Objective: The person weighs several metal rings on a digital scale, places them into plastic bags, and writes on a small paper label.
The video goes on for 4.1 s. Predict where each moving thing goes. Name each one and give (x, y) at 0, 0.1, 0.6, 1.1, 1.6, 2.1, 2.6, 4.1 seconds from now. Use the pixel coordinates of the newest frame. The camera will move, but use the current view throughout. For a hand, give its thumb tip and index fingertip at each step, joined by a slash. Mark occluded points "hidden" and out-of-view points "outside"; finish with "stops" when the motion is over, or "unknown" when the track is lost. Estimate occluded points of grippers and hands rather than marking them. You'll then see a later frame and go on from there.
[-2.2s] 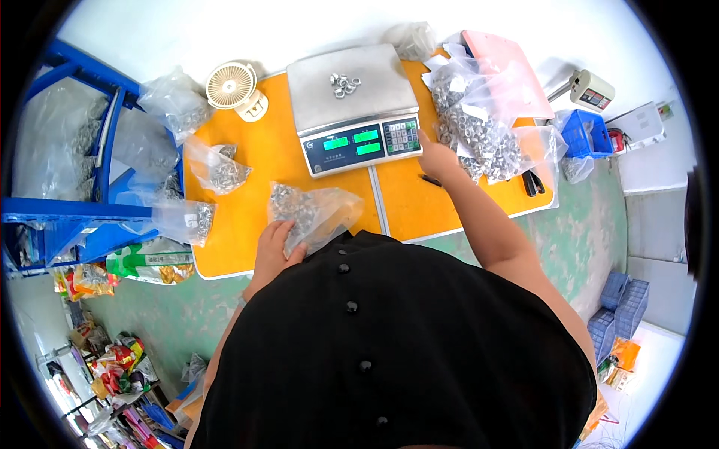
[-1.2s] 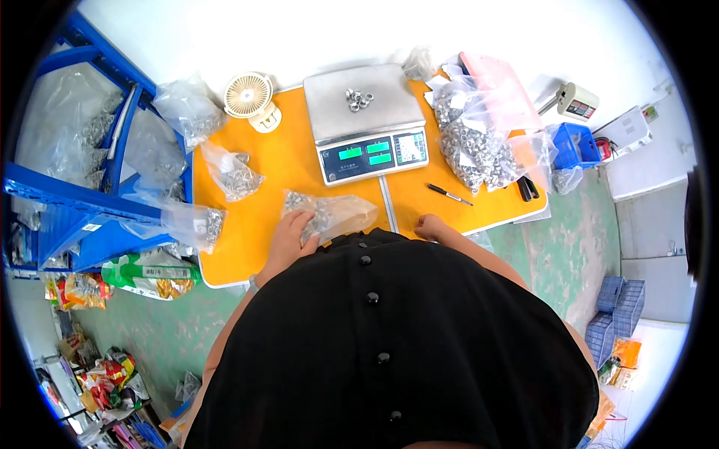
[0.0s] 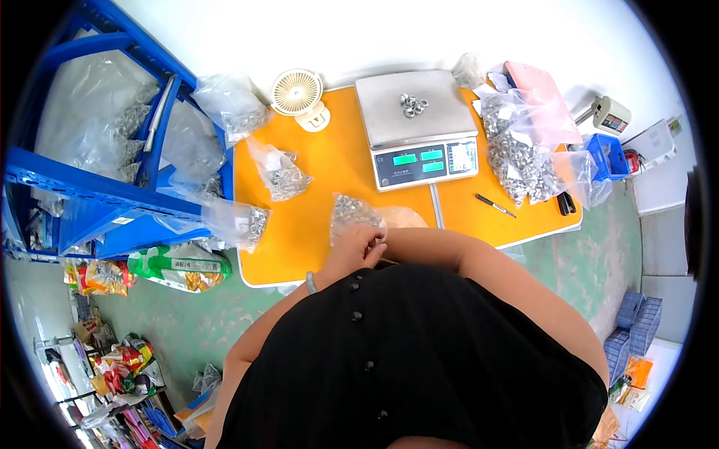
clear bag of metal rings: (362, 217) (361, 217) (365, 218) (363, 223) (376, 223) (369, 222) stops
small handful of metal rings: hidden hidden hidden hidden hidden (414, 227) (436, 208) (397, 111)
left hand: (383, 246)/(382, 236) (380, 252)/(380, 240) (371, 260)/(374, 244) (360, 259)/(360, 246) (366, 246)/(370, 239) (398, 196)/(426, 213) (419, 184)/(447, 190) (398, 116)/(396, 112)
right hand: (347, 241)/(343, 238) (349, 243)/(345, 240) (352, 252)/(350, 249) (370, 230)/(362, 219) (391, 219)/(388, 215) (409, 234)/(407, 224) (456, 209)/(435, 185) (488, 181)/(478, 163)

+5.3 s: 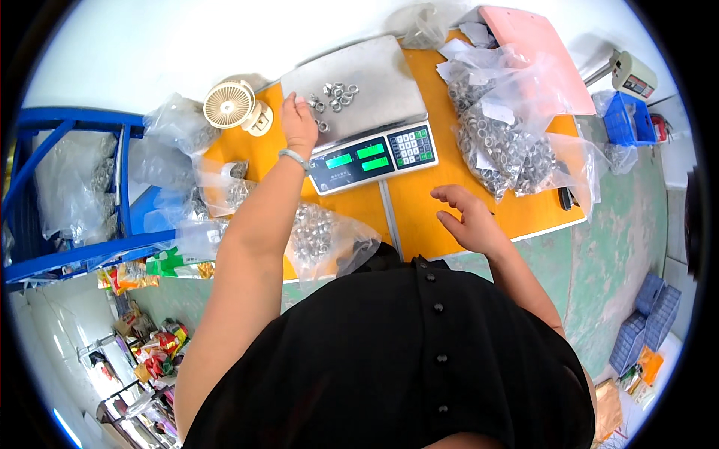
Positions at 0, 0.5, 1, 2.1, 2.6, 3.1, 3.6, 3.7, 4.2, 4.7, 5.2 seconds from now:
clear bag of metal rings: (322, 238) (322, 238) (323, 234) (282, 221) (354, 86) (351, 74) (355, 84) (355, 87) (369, 81) stops
left hand: (301, 97)/(293, 91) (267, 196)/(265, 186) (314, 272)/(310, 244) (232, 221)/(229, 210) (261, 282)/(258, 274) (272, 304)/(269, 298) (280, 307)/(276, 300) (282, 307)/(278, 300) (289, 298)/(286, 291) (291, 289)/(288, 282) (294, 290)/(292, 283)
right hand: (443, 215)/(436, 197) (405, 240)/(397, 225) (366, 264)/(349, 225) (257, 189)/(269, 170) (318, 32)/(327, 30) (319, 15)/(323, 13) (339, 35)/(345, 28) (343, 45)/(350, 31) (390, 58)/(403, 25) (426, 92)/(441, 68) (422, 106)/(433, 84)

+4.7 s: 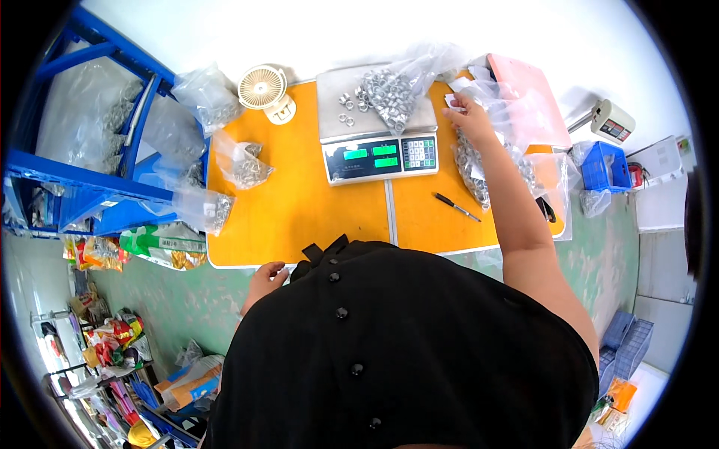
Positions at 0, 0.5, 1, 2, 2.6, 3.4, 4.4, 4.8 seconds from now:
clear bag of metal rings: (395, 93) (395, 93) (395, 93) (396, 92) (393, 90) (297, 192) (307, 225) (299, 213)
small white paper label: hidden hidden hidden hidden hidden hidden (298, 227) (307, 206)
left hand: (284, 271)/(280, 265) (285, 274)/(282, 268) (286, 274)/(284, 268) (291, 279)/(288, 274) (291, 282)/(288, 276) (261, 187)/(250, 146) (275, 270)/(275, 263) (270, 253)/(261, 227)
right hand: (441, 108)/(453, 94) (435, 119)/(444, 106) (433, 120)/(441, 108) (437, 52)/(450, 49) (394, 17)/(396, 26) (271, 165)/(287, 164) (297, 220)/(298, 218) (316, 214)/(305, 182)

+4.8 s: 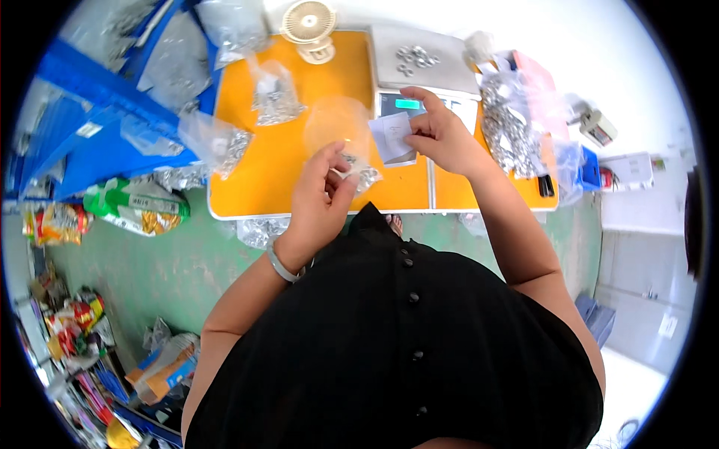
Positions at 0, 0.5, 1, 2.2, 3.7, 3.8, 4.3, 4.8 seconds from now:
clear bag of metal rings: (346, 152) (335, 168) stops
small white paper label: (392, 136) (445, 190) (431, 183) (453, 180) (454, 180) (453, 180) (420, 186) (313, 170)
black marker pen: (484, 170) (484, 170) (475, 168) (485, 194) (510, 180) (499, 170) (495, 152) (498, 142)
left hand: (356, 180)/(347, 148) (437, 183)/(434, 175) (423, 186)/(419, 172) (444, 182)/(451, 174) (446, 179)/(450, 173) (445, 179)/(449, 172) (413, 185)/(410, 170) (298, 175)/(290, 155)
right hand: (411, 144)/(402, 109) (456, 193)/(455, 180) (485, 179)/(484, 171) (460, 185)/(465, 189) (484, 175)/(483, 180) (484, 177)/(485, 178) (476, 165)/(483, 148) (476, 130)/(475, 125)

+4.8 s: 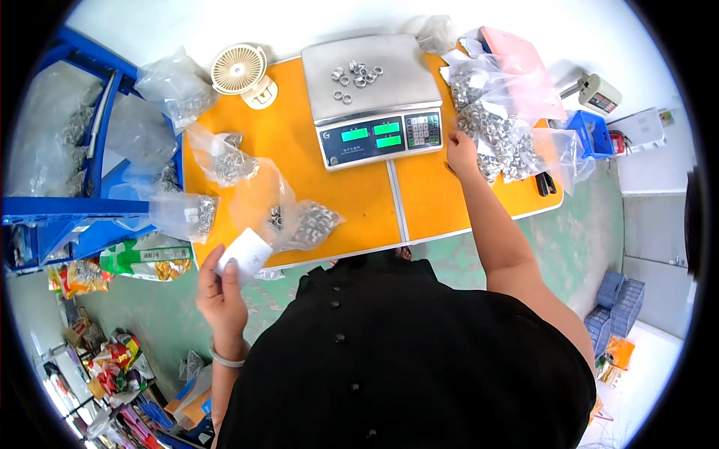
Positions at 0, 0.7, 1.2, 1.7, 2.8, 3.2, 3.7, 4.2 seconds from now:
clear bag of metal rings: (292, 219) (292, 219) (292, 219) (294, 222) (296, 220) (293, 225) (306, 230) (290, 221)
small pile of metal rings: (364, 74) (345, 78) (335, 83) (333, 89) (338, 73) (254, 114) hidden hidden
small white paper label: (245, 255) (231, 249) (258, 202) (264, 216) (265, 223) (261, 226) (260, 234) (262, 233)
left hand: (231, 265)/(222, 246) (219, 257)/(210, 243) (247, 210)/(234, 189) (254, 214)/(244, 199) (255, 223)/(250, 217) (253, 223)/(250, 219) (247, 231)/(245, 229) (252, 231)/(251, 228)
right hand: (446, 136)/(445, 131) (336, 105)/(338, 65) (331, 89)/(329, 80) (333, 90)/(331, 83) (334, 75)/(333, 71) (241, 115)/(241, 115) (260, 220)/(251, 212) (363, 83)/(360, 79)

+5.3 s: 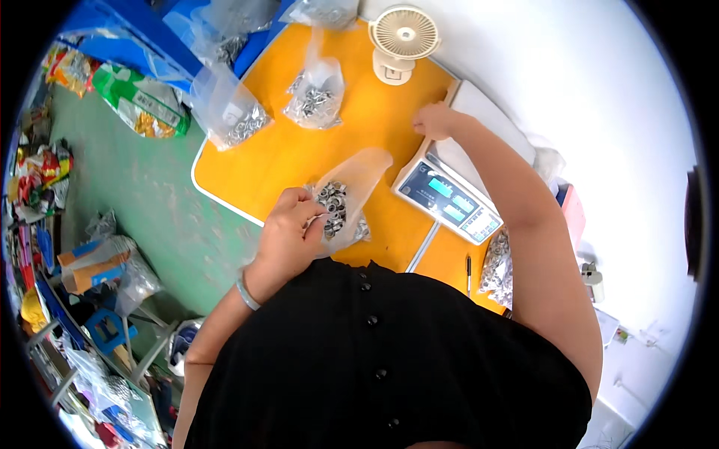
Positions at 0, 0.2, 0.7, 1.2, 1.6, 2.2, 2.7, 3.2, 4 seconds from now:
clear bag of metal rings: (342, 208) (328, 203) (328, 201) (327, 203) (340, 209) (346, 227) (349, 217) (463, 282) (463, 282)
small white paper label: (317, 219) (311, 219) (311, 215) (310, 216) (305, 212) (306, 187) hidden hidden hidden
bunch of clear bags of metal rings: (571, 275) (571, 275) (571, 275) (571, 275) (571, 275) (571, 275) (548, 318) (567, 320) (554, 290)
left hand: (317, 219)/(318, 213) (314, 220)/(315, 213) (311, 217)/(313, 211) (309, 217)/(310, 210) (301, 208)/(301, 200) (300, 186)/(307, 172) (290, 172)/(289, 147) (495, 254)/(517, 224) (542, 282)/(547, 276)
right hand: (421, 128)/(419, 128) (412, 148)/(420, 141) (412, 151)/(420, 144) (409, 148)/(418, 140) (389, 140)/(395, 137) (464, 301)/(471, 305) (529, 301)/(542, 314) (528, 288)/(532, 285) (559, 305)/(564, 302)

